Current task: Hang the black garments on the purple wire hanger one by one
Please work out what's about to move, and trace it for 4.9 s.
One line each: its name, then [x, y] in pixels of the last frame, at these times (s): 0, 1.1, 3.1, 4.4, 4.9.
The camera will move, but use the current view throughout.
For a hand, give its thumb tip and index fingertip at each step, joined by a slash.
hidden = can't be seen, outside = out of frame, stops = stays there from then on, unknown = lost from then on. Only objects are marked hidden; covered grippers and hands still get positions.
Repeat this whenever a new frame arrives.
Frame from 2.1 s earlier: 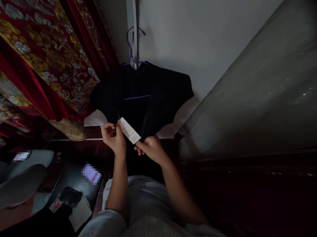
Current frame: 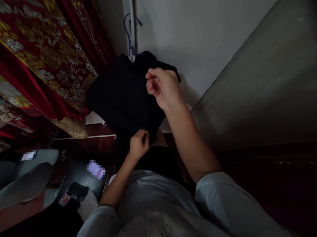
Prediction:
black short-sleeved garment: [130, 97] [137, 99] [139, 118] [154, 96] [150, 92]
right hand: [152, 61]/[146, 77] [144, 100]/[147, 109] [147, 86]/[152, 90] unknown

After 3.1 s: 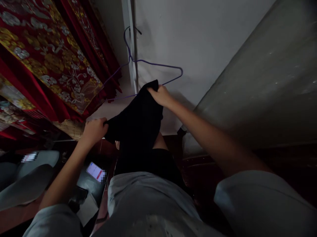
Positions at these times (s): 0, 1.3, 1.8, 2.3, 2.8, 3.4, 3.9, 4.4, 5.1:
black short-sleeved garment: [139, 120] [153, 98] [149, 95] [128, 116] [117, 138] [141, 93] [143, 100] [138, 96] [143, 95]
purple wire hanger: [133, 66] [132, 57] [129, 57] [93, 62] [113, 105] [141, 44] [140, 61] [140, 66] [140, 66]
left hand: [105, 125]/[107, 126] [115, 73]/[112, 77] [111, 78]/[105, 80] [107, 76]/[101, 76] [144, 96]/[139, 90] [120, 102]/[124, 95] [135, 122]/[139, 118] [140, 130]/[130, 124] [144, 134]/[145, 133]

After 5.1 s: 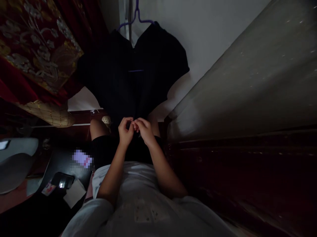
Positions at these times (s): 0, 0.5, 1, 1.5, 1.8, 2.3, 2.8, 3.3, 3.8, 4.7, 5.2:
black short-sleeved garment: [134, 76] [129, 75] [137, 85] [131, 79] [127, 74] [138, 92] [136, 123] [128, 109] [132, 98] [151, 89] [146, 83]
purple wire hanger: [137, 20] [137, 20] [137, 20] [137, 20] [137, 20] [137, 20] [137, 20] [137, 20] [143, 16] [132, 14] [133, 14]
left hand: [133, 122]/[133, 121] [137, 122]/[134, 125] [133, 64]/[136, 53] [132, 59]/[129, 62] unknown
right hand: [134, 120]/[133, 124] [143, 70]/[143, 77] [137, 53]/[138, 66] [130, 59]/[131, 73] [132, 94]/[135, 101] [131, 119]/[134, 127] [130, 114]/[131, 114] [135, 75]/[136, 77] [154, 71]/[157, 75] unknown

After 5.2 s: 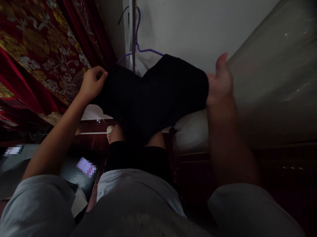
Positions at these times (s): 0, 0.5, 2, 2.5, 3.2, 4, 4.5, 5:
black short-sleeved garment: [149, 97] [159, 87] [139, 94] [129, 94] [130, 94] [128, 96] [134, 93] [144, 90]
purple wire hanger: [137, 50] [132, 26] [124, 58] stops
left hand: [111, 69]/[106, 72] [99, 36]/[121, 51] [131, 121]/[128, 124] [126, 127]/[122, 119] [134, 130]/[135, 130] [134, 115]/[134, 113] [126, 67]/[128, 69] unknown

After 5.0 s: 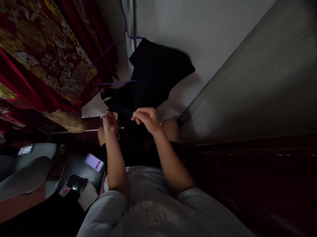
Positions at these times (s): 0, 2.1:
black short-sleeved garment: [149, 79] [136, 106]
right hand: [132, 112]/[132, 120] [149, 75]/[156, 78]

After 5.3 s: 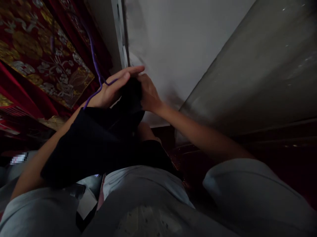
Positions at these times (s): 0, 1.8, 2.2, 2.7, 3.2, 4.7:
black short-sleeved garment: [104, 137] [139, 88] [142, 91] [138, 84] [139, 87] [136, 98]
purple wire hanger: [102, 84] [133, 49] stops
left hand: [131, 76]/[143, 74] [124, 129]/[120, 122] [143, 125]/[143, 126] [140, 119]/[140, 122] [136, 92]/[133, 88] [98, 113]/[102, 115]
right hand: [124, 95]/[123, 78] [140, 119]/[142, 127] [141, 116]/[144, 124] [140, 99]/[139, 104] [142, 44]/[140, 64] [143, 117]/[146, 121]

